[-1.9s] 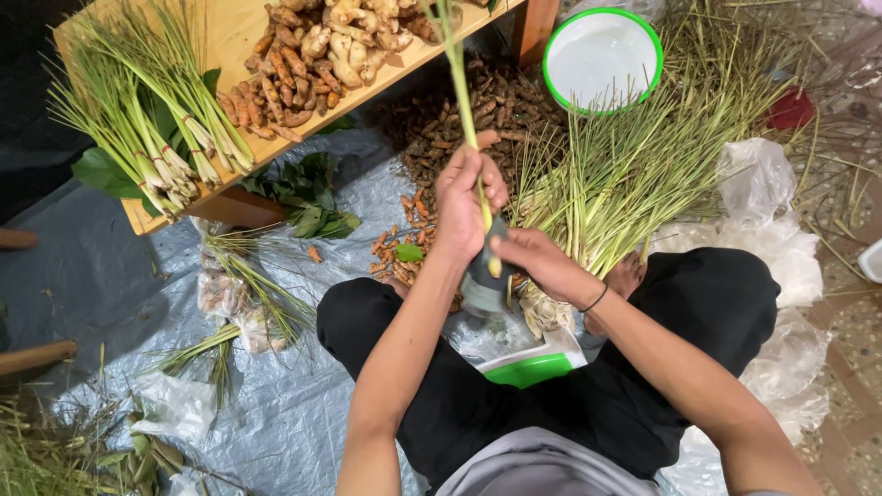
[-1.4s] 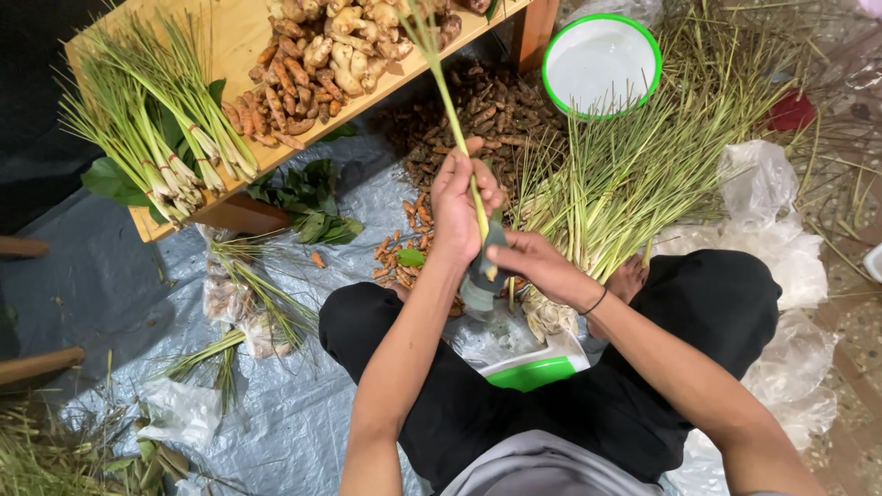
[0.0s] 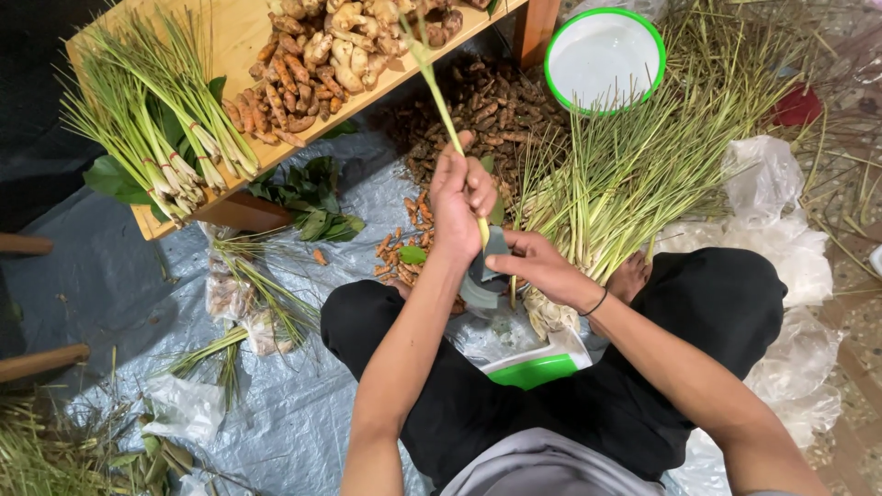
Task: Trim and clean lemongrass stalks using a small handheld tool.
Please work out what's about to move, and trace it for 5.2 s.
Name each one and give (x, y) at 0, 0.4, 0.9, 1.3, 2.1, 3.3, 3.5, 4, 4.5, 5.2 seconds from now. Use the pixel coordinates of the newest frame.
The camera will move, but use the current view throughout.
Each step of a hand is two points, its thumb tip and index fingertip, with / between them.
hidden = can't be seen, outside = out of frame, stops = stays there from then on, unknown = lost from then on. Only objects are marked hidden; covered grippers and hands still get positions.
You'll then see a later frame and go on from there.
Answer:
lemongrass stalk: (451, 127) (452, 125) (460, 125) (461, 131) (431, 134) (460, 133) (451, 132) (475, 131) (481, 132) (490, 130)
left hand: (456, 153)/(471, 135) (460, 152)/(473, 135) (465, 156)/(482, 138) (464, 159)/(484, 161) (430, 152)/(469, 139) (458, 157)/(490, 150) (454, 149)/(475, 142) (467, 150)/(497, 162) (467, 149)/(499, 161) (479, 153)/(509, 167)
right hand: (483, 259)/(472, 250) (490, 256)/(482, 254) (492, 238)/(479, 244) (491, 244)/(487, 257) (480, 263)/(476, 251) (491, 243)/(492, 259) (489, 239)/(494, 256) (481, 252)/(484, 267) (485, 271)/(483, 274) (493, 264)/(493, 283)

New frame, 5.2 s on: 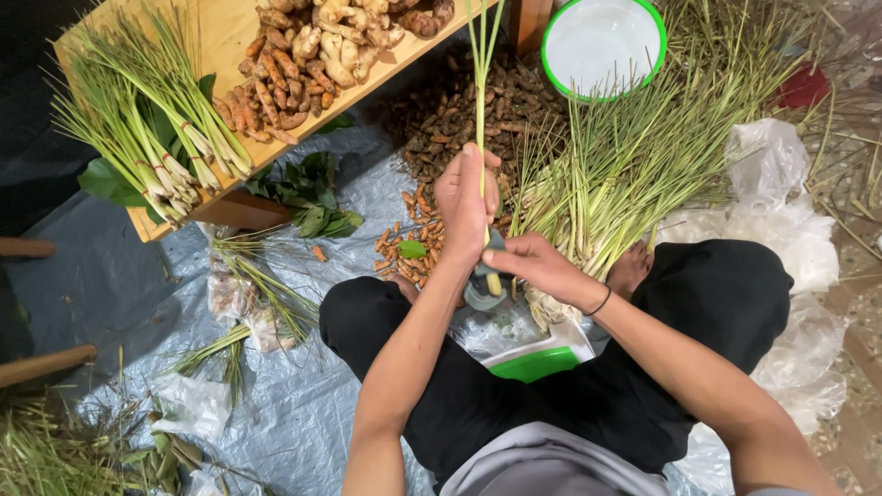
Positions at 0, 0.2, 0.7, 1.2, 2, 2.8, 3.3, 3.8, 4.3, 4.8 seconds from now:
grey cleaning cloth: (485, 276) (485, 279) (488, 285) (487, 285) (511, 250) (524, 186) (536, 206) (514, 196) (591, 141) (624, 116)
lemongrass stalk: (480, 124) (475, 128) (447, 131) (458, 132) (521, 107) (506, 87) (556, 90) (603, 95) (619, 148) (567, 167)
left hand: (468, 148)/(500, 162) (462, 149)/(496, 163) (437, 144)/(466, 143) (453, 146)/(479, 147) (526, 191)/(534, 184) (490, 179)/(507, 189) (522, 195)/(541, 194) (538, 214)/(550, 235) (549, 237)/(548, 252) (476, 253)/(486, 259)
right hand: (486, 260)/(487, 280) (483, 270)/(492, 285) (481, 275)/(474, 284) (489, 273)/(482, 285) (505, 232)/(500, 229) (541, 200)/(514, 199) (526, 208)/(515, 201) (557, 171)/(534, 183) (651, 105)/(624, 114) (713, 76)/(677, 79)

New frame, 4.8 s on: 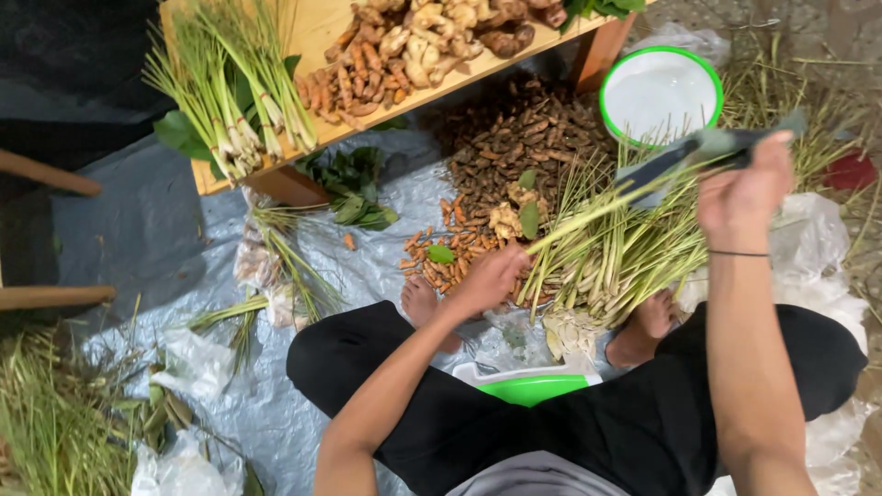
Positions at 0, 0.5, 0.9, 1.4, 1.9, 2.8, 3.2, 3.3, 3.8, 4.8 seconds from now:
grey cleaning cloth: (689, 156) (574, 204) (444, 222) (366, 156) (415, 176) (528, 246) (574, 269) (580, 256) (530, 239) (547, 241)
lemongrass stalk: (627, 193) (441, 139) (385, 107) (273, 58) (269, 65) hidden hidden hidden hidden hidden
left hand: (523, 258)/(530, 267) (452, 212)/(470, 215) (417, 179)/(434, 178) (354, 141)/(353, 133) (315, 113)/(312, 117) (512, 208)/(513, 179) (568, 250)/(569, 249) (570, 233)/(574, 233) (517, 216)/(527, 221) (527, 220)/(536, 224)
right hand: (784, 132)/(748, 130) (584, 178)/(578, 192) (423, 210)/(440, 215) (353, 147)/(380, 163) (414, 158)/(418, 171) (525, 225)/(525, 239) (574, 242)/(576, 261) (602, 229)/(600, 240) (624, 282)/(623, 284) (624, 258)/(621, 256)

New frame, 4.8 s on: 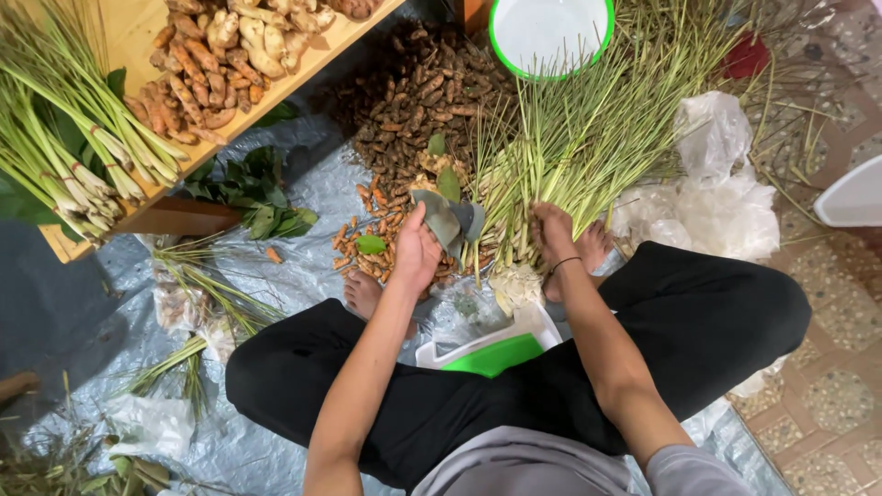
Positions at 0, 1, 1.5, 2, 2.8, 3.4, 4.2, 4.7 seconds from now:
grey cleaning cloth: (449, 220) (455, 226) (445, 229) (444, 228) (447, 229) (447, 225) (430, 220) (451, 249)
lemongrass stalk: (562, 163) (377, 179) (379, 184) (385, 180) (400, 156) (391, 165) (380, 181) (397, 183)
left hand: (422, 204)/(436, 204) (436, 218)/(445, 207) (432, 221)/(437, 209) (434, 221)/(436, 209) (431, 228)/(441, 208) (439, 222)/(436, 208) (419, 211)/(418, 205) (432, 217)/(435, 218)
right hand: (537, 211)/(534, 210) (478, 233)/(485, 218) (470, 246)/(472, 239) (474, 242)/(470, 242) (478, 239)/(473, 228) (466, 249)/(461, 250) (461, 259)/(462, 255) (473, 251)/(458, 255)

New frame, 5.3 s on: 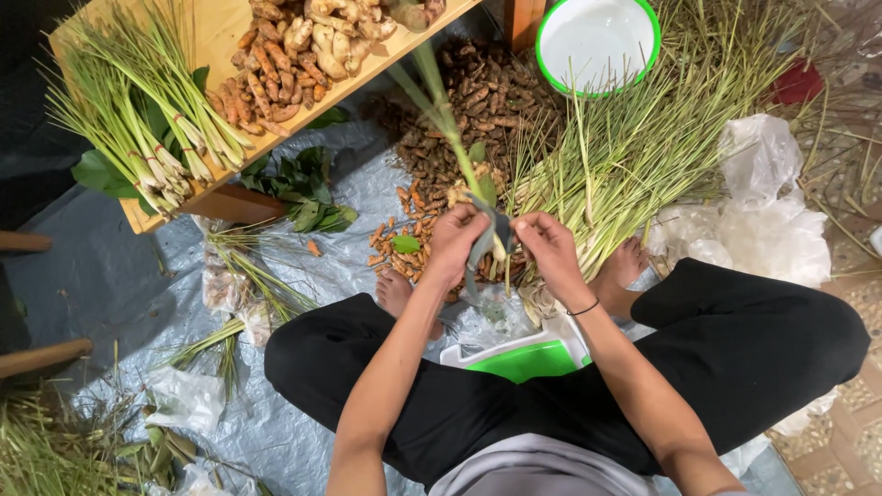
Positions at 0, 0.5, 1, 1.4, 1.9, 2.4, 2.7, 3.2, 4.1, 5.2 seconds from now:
grey cleaning cloth: (489, 230) (521, 260) (522, 258) (521, 261) (520, 250) (483, 240) (522, 254) (508, 275) (520, 280) (524, 271)
lemongrass stalk: (455, 142) (595, 150) (593, 156) (589, 164) (604, 164) (600, 168) (569, 163) (600, 166) (591, 163) (575, 149)
left hand: (491, 215)/(488, 216) (523, 253)/(525, 256) (520, 243)/(523, 261) (517, 244)/(521, 256) (514, 248)/(514, 263) (478, 227)/(486, 221) (518, 243)/(521, 251) (518, 247)/(526, 258) (526, 260)/(524, 272) (518, 245)/(521, 236)
right hand: (519, 224)/(514, 223) (539, 203)/(539, 219) (541, 201)/(538, 216) (531, 206)/(532, 229) (558, 195)/(550, 203) (561, 197)/(553, 206) (529, 216)/(538, 225) (558, 195)/(561, 213) (550, 200)/(555, 215) (530, 212)/(538, 218)

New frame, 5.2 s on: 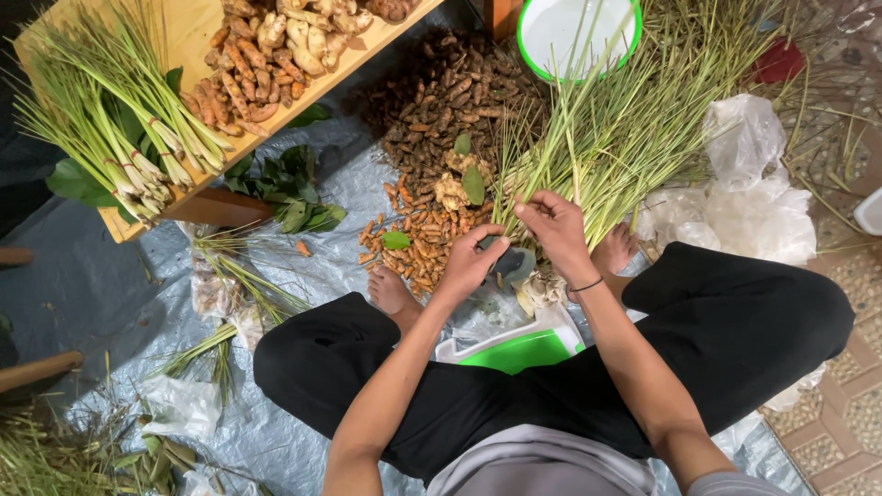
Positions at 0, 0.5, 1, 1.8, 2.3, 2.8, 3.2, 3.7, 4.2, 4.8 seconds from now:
grey cleaning cloth: (513, 263) (512, 261) (499, 243) (499, 249) (499, 237) (500, 257) (505, 227) (483, 231) (502, 219) (511, 216)
lemongrass stalk: (558, 138) (557, 138) (484, 125) (497, 124) (453, 131) (475, 132) (487, 138) (507, 137) (554, 156) (562, 143)
left hand: (505, 237)/(508, 228) (502, 237)/(507, 225) (481, 223)/(491, 213) (481, 226)/(493, 222) (470, 218)/(482, 215) (480, 221)/(488, 219) (487, 228)/(490, 222) (483, 221)/(488, 208) (511, 238)/(499, 224) (518, 253)/(517, 266)
right hand: (516, 203)/(523, 209) (518, 204)/(529, 209) (523, 202)/(513, 217) (522, 214)/(518, 217) (504, 229)/(502, 230) (495, 244)/(496, 238) (497, 219)/(495, 209) (495, 231)/(498, 220) (519, 214)/(516, 216) (539, 195)/(534, 202)

